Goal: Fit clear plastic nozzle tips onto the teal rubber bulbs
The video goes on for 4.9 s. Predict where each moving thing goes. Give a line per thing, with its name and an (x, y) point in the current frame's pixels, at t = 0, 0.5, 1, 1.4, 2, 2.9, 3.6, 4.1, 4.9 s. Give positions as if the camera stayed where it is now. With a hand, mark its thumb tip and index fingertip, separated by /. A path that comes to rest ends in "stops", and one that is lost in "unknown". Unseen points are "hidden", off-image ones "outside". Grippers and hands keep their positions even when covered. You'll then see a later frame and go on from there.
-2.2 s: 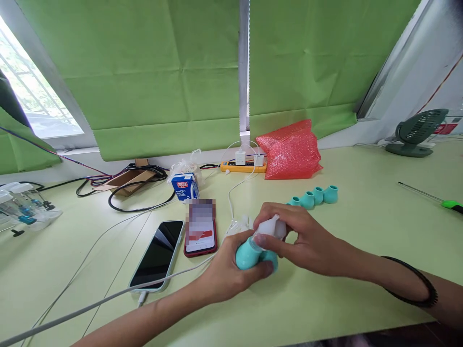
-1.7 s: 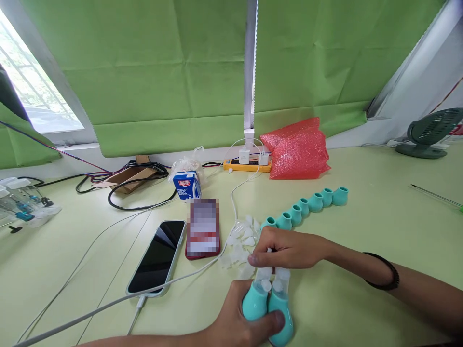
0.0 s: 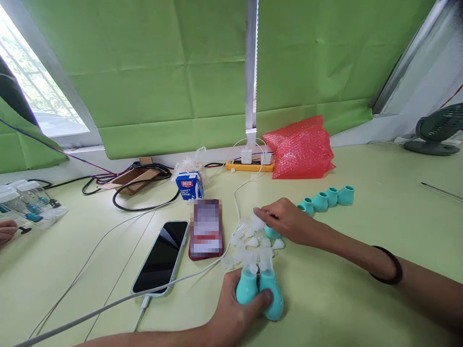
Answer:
teal rubber bulb: (246, 287) (241, 275) (242, 279) (243, 279) (242, 278) (243, 282) (243, 283) (244, 283) (245, 286)
teal rubber bulb: (271, 294) (265, 279) (268, 284) (268, 285) (269, 293) (269, 296) (269, 298) (270, 300) (272, 302)
clear plastic nozzle: (250, 260) (241, 248) (243, 253) (242, 253) (244, 253) (245, 258) (248, 260) (249, 260) (250, 263)
clear plastic nozzle: (265, 259) (256, 248) (256, 260) (263, 255) (261, 256) (260, 258) (259, 260) (261, 261) (263, 264)
left hand: (274, 295)/(266, 284) (264, 269)/(260, 267) (263, 273)/(259, 265) (260, 270)/(257, 264) (264, 271)/(261, 267) (264, 274)/(258, 258) (267, 278)/(256, 258) (270, 280)/(258, 261) (268, 279)/(261, 268)
right hand: (254, 212)/(269, 230) (256, 234)/(253, 233) (260, 265)/(264, 260) (265, 271)/(258, 252) (269, 268)/(267, 255) (269, 265)/(266, 266) (267, 265)/(264, 266) (271, 263)/(269, 265) (279, 242)/(273, 244)

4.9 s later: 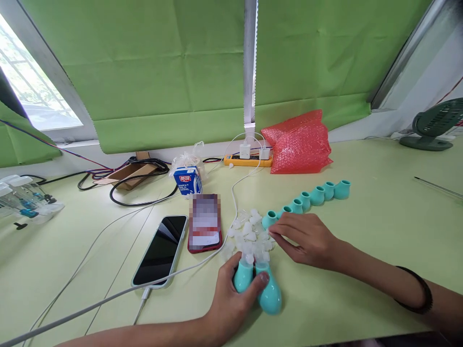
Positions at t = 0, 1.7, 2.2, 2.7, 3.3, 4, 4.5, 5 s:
teal rubber bulb: (243, 277) (252, 318) (242, 269) (243, 268) (288, 232) (306, 184) (291, 188) (287, 291)
teal rubber bulb: (269, 291) (283, 319) (266, 273) (268, 285) (258, 261) (272, 184) (271, 198) (271, 198)
clear plastic nozzle: (248, 254) (269, 331) (242, 245) (245, 244) (279, 201) (294, 179) (282, 181) (258, 259)
clear plastic nozzle: (261, 255) hidden (246, 221) hidden hidden hidden hidden hidden
left hand: (266, 269)/(259, 259) (285, 324)/(289, 311) (272, 278)/(258, 265) (274, 281)/(263, 270) (269, 269)/(257, 256) (261, 280)/(262, 257) (259, 274)/(261, 261) (261, 264)/(261, 263)

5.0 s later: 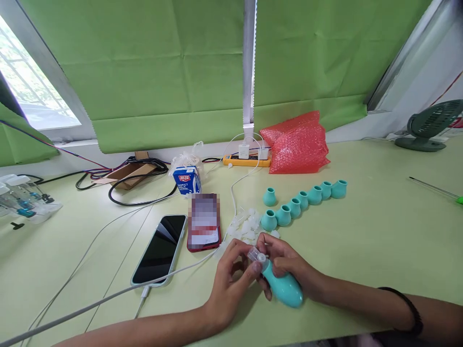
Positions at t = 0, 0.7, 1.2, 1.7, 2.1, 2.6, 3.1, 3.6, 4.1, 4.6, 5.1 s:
teal rubber bulb: (284, 287) (252, 299) (251, 294) (250, 296) (251, 293) (245, 280) (254, 290) (264, 324) (261, 291) (258, 262) (261, 246)
clear plastic nozzle: (257, 257) (253, 258) (249, 253) (249, 255) (248, 253) (251, 251) (270, 283) (289, 246) (254, 202) hidden hidden
left hand: (259, 261)/(260, 261) (253, 257)/(251, 260) (250, 252)/(246, 257) (253, 253)/(245, 261) (251, 253)/(247, 257) (254, 257)/(248, 251) (270, 291)/(271, 295) (280, 315)/(284, 331) (277, 297)/(272, 286) (266, 274)/(254, 262) (253, 270)/(243, 241)
right hand: (272, 275)/(266, 257) (263, 268)/(257, 264) (262, 263)/(258, 262) (263, 261)/(260, 265) (266, 232)/(266, 235) (256, 234)/(257, 237) (255, 283)/(274, 290) (276, 220)/(291, 241) (250, 208)/(259, 204) (245, 210)/(248, 209) (265, 261)/(250, 234)

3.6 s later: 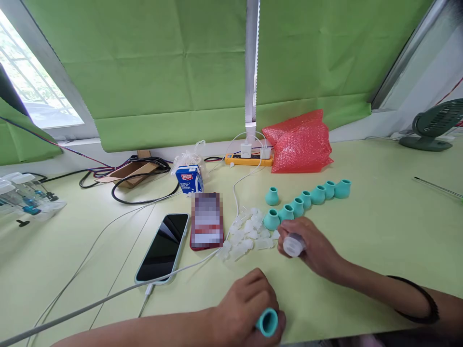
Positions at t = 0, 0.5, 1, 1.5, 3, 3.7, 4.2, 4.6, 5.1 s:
teal rubber bulb: (267, 322) (264, 289) (261, 261) (265, 245) (291, 189) stops
teal rubber bulb: (272, 220) (272, 220) (272, 220) (272, 220) (277, 214) (278, 207) stops
teal rubber bulb: (287, 213) (287, 213) (287, 213) (287, 213) hidden (293, 209) stops
teal rubber bulb: (306, 200) (306, 200) (306, 200) (306, 200) (306, 200) (311, 188) stops
teal rubber bulb: (329, 190) (329, 190) (329, 190) (329, 190) (329, 190) (339, 195) stops
clear plastic nozzle: (293, 245) (256, 201) hidden hidden hidden hidden hidden hidden hidden
left hand: (283, 313)/(288, 330) (280, 296)/(275, 284) (269, 272)/(257, 261) (257, 268)/(247, 239) (275, 259)/(272, 223) (280, 265)/(278, 227) (282, 260)/(268, 218) (285, 262)/(270, 218) (279, 253)/(273, 224)
right hand: (280, 219)/(295, 241) (253, 207)/(262, 202) (248, 208)/(251, 208) (269, 260)/(253, 233) (274, 222)/(273, 210) (282, 214)/(275, 204) (264, 250)/(252, 216) (263, 244)/(255, 211) (256, 239)/(243, 216)

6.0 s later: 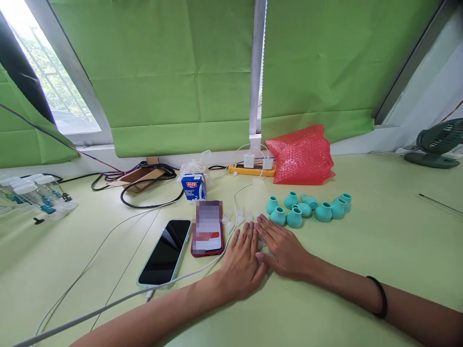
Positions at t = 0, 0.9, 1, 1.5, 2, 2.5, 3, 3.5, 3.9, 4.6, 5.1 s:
left hand: (267, 260)/(260, 229) (272, 270)/(269, 242) (273, 274)/(272, 254) (272, 273)/(272, 248) (274, 270)/(266, 237) (272, 267)/(265, 252) (274, 266)/(270, 240) (270, 268)/(270, 244) (269, 270)/(273, 247) stops
right hand: (256, 255)/(253, 225) (265, 235)/(253, 215) (269, 233)/(256, 222) (265, 236)/(253, 226) (257, 243)/(245, 221) (241, 241)/(235, 222) (232, 227)/(226, 213) (228, 224)/(225, 217) (243, 226)/(236, 217) (236, 211)/(227, 212) (228, 230)/(226, 222)

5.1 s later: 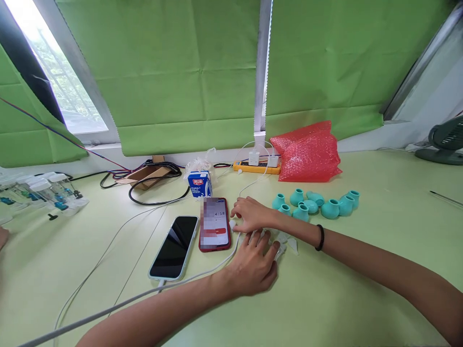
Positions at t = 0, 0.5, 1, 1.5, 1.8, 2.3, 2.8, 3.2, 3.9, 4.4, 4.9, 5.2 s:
clear plastic nozzle: hidden hidden hidden (280, 251) (280, 251) (280, 251) (286, 247) (285, 238) (282, 241) (284, 246) (284, 241) (283, 236)
left hand: (277, 267)/(280, 246) (276, 267)/(281, 246) (276, 267)/(281, 246) (277, 267)/(281, 246) (275, 265)/(278, 244) (266, 255)/(271, 234) (264, 250)/(271, 235) (268, 250)/(269, 241) (270, 243)/(270, 244) (275, 249)/(282, 248) (272, 246)/(282, 240) (269, 244)/(281, 235)
right hand: (235, 227)/(233, 219) (249, 214)/(246, 210) (238, 218)/(238, 213) (243, 207)/(241, 201) (246, 211)/(246, 214) (280, 239)/(267, 234) (282, 254)/(274, 246) (285, 244)/(278, 236) (282, 247)/(279, 239) (281, 253)/(274, 244) (279, 251)/(280, 236) (280, 245)/(281, 233)

